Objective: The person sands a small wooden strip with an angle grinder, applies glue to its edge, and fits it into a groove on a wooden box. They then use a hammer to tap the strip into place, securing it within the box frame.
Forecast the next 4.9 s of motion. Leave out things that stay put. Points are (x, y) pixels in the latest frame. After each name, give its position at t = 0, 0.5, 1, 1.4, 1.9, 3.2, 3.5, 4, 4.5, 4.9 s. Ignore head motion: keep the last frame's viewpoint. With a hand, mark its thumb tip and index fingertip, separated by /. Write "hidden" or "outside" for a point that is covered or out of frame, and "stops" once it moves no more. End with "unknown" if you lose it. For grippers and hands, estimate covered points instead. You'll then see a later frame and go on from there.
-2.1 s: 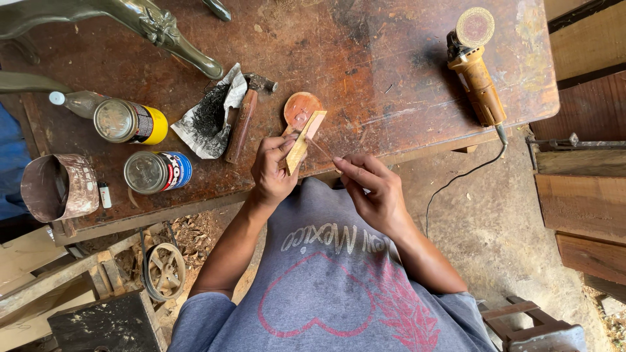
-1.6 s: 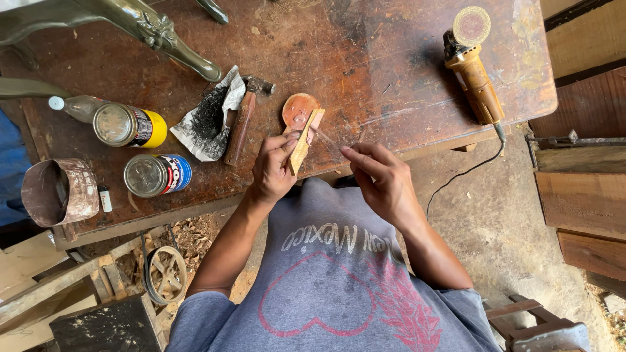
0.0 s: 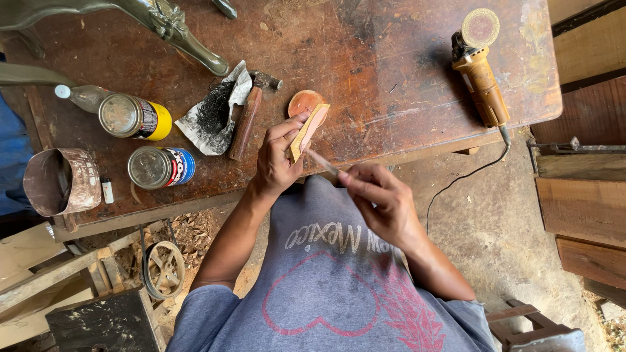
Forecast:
small mitered wooden strip: (309, 132) (308, 140) (235, 153) (233, 165) (236, 165) (297, 211) (297, 210) (298, 211) (295, 210) (297, 214)
metal knife blade: (328, 165) (320, 181) (302, 160) (272, 151) (272, 157) (316, 191) (322, 190) (316, 190) (322, 198) (316, 185)
left hand: (309, 137)/(296, 133) (305, 145)/(295, 143) (229, 156)/(228, 156) (226, 171)/(228, 168) (229, 171)/(229, 166) (286, 207)/(300, 198) (287, 206)/(301, 197) (289, 207)/(301, 200) (286, 206)/(298, 198) (289, 209)/(301, 202)
right hand: (349, 190)/(339, 174) (340, 205)/(327, 189) (309, 163)/(300, 156) (286, 155)/(279, 152) (283, 160)/(275, 159) (332, 204)/(323, 198) (343, 200)/(330, 196) (340, 197)/(324, 193) (341, 208)/(328, 205) (336, 196)/(320, 190)

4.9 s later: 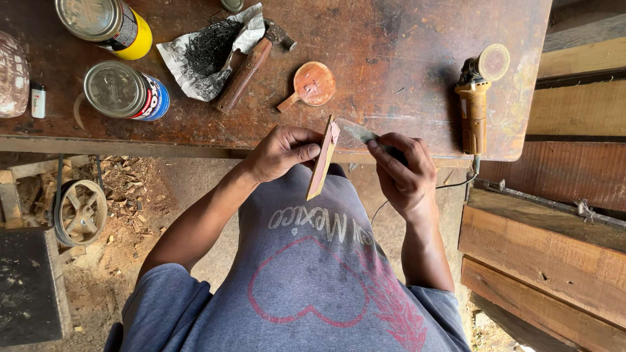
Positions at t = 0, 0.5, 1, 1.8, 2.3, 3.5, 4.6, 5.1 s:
small mitered wooden strip: (323, 157) (322, 152) (324, 153) (328, 150) (330, 146) (333, 131) (332, 124) (332, 121)
metal knife blade: (362, 134) (351, 159) (355, 145) (357, 159) (353, 173) (355, 166) (350, 181) (349, 173)
left hand: (316, 148)/(330, 145) (314, 147)/(327, 143) (317, 146)/(330, 142) (320, 145)/(334, 143) (322, 140)/(335, 135) (326, 126)/(338, 123) (324, 118)/(337, 117) (324, 116)/(337, 114)
right hand: (377, 153)/(368, 141) (373, 172)/(360, 162) (378, 166)/(366, 151) (374, 176)/(367, 166) (372, 183)/(361, 177) (374, 183)/(366, 170) (371, 196)/(357, 183) (361, 189)/(355, 180)

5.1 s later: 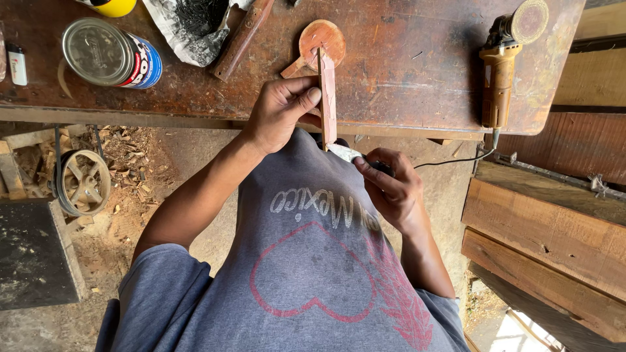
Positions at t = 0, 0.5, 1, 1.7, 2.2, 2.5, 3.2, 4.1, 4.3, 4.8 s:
small mitered wooden strip: (328, 99) (324, 98) (319, 99) (315, 123) (206, 111) (170, 123) (147, 197) (152, 187) (160, 182) (171, 162)
metal knife blade: (348, 154) (347, 156) (358, 138) (325, 96) (318, 88) (306, 89) (288, 104) stops
left hand: (319, 94)/(333, 91) (316, 92)/(329, 85) (312, 95)/(323, 90) (309, 117)/(319, 114) (195, 107)/(207, 99) (159, 121)/(162, 107) (135, 199)/(136, 187) (140, 187)/(144, 175) (148, 182)/(152, 170) (158, 161)/(163, 149)
right hand: (362, 171)/(354, 162) (365, 173)/(354, 160) (380, 154)/(370, 145) (360, 116)/(346, 104) (337, 95)/(331, 85) (329, 98)/(323, 89) (191, 92)/(193, 94) (202, 105)/(203, 105) (211, 85)/(210, 84) (257, 96)/(256, 107)

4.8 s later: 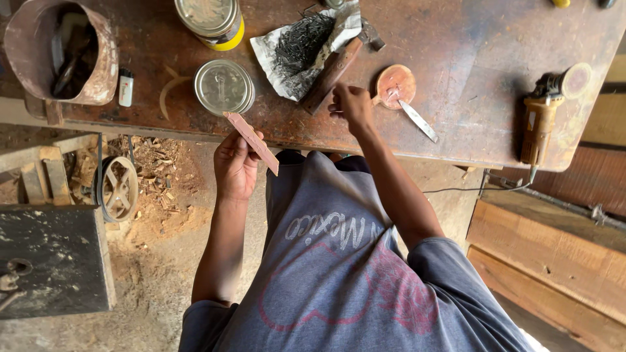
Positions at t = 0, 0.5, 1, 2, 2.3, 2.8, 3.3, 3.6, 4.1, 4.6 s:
small mitered wooden strip: (252, 143) (269, 138) (333, 111) (530, 287) (547, 328) (557, 345) (549, 337) (551, 351) outside (536, 349)
claw hammer with wooden handle: (337, 66) (362, 57) (510, 172) outside outside (552, 339) (566, 351) stops
left hand: (241, 140)/(247, 128) (260, 134)/(265, 123) (328, 107)/(337, 96) (542, 287)/(538, 283) (557, 329)/(553, 323) (566, 346)/(560, 338) (555, 338)/(550, 331) (548, 351)/(553, 349) (537, 351)/(539, 350) (563, 340)/(571, 342)
right hand: (337, 83)/(332, 95) (338, 81)/(343, 93) (408, 172)/(417, 161) outside outside (511, 323)/(511, 322) (529, 345)/(526, 342) outside outside outside

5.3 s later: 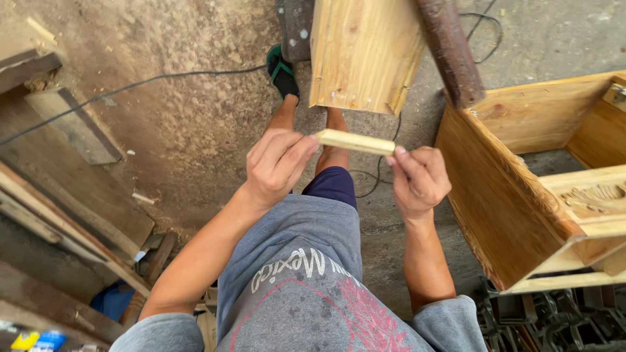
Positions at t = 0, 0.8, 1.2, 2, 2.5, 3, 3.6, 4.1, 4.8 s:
small mitered wooden strip: (355, 143) (352, 121) (351, 119) (351, 124) (337, 127) (337, 126) (339, 127) (342, 127) (344, 135)
left hand: (314, 143)/(314, 134) (313, 126)/(311, 117) (309, 126)/(309, 118) (309, 128)/(312, 120) (303, 120)/(301, 112) (305, 120)/(299, 112) (311, 122)/(307, 114) (326, 129)/(323, 118) (342, 135)/(340, 121)
right hand: (389, 150)/(399, 149) (385, 134)/(395, 128) (382, 133)/(394, 128) (388, 133)/(396, 127) (382, 129)/(389, 128) (378, 129)/(389, 127) (384, 127)/(388, 130) (385, 129)/(391, 129) (411, 168)/(430, 153)

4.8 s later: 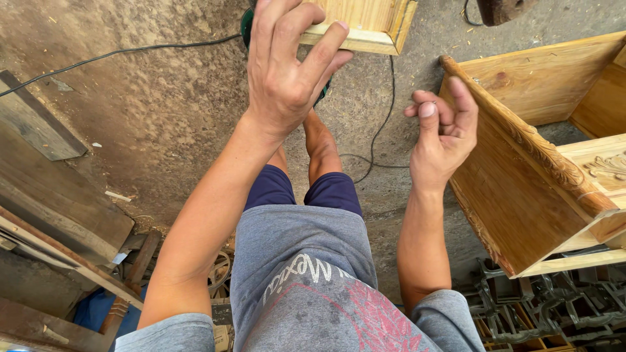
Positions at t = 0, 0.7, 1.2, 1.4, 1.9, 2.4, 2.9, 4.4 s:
small mitered wooden strip: (347, 40) (341, 50) (326, 45) stops
claw hammer with wooden handle: (505, 11) (505, 11) (505, 11) (505, 11) (505, 11) outside (559, 39) (406, 118)
small nails: (415, 103) (401, 131) (388, 130) (382, 128) (343, 101) (298, 70) hidden hidden
left hand: (343, 55)/(341, 25) (334, 57)/(334, 33) (358, 135)/(364, 119) (362, 150)/(375, 129) (312, 110)/(314, 97) (323, 63)/(300, 21) (326, 53)/(301, 6) (318, 55)/outside
right hand: (427, 106)/(450, 85) (394, 135)/(404, 129) (395, 133)/(406, 122) (382, 138)/(398, 122) (427, 67)/(485, 31) outside (457, 167)/(474, 115) (386, 191)/(397, 168)

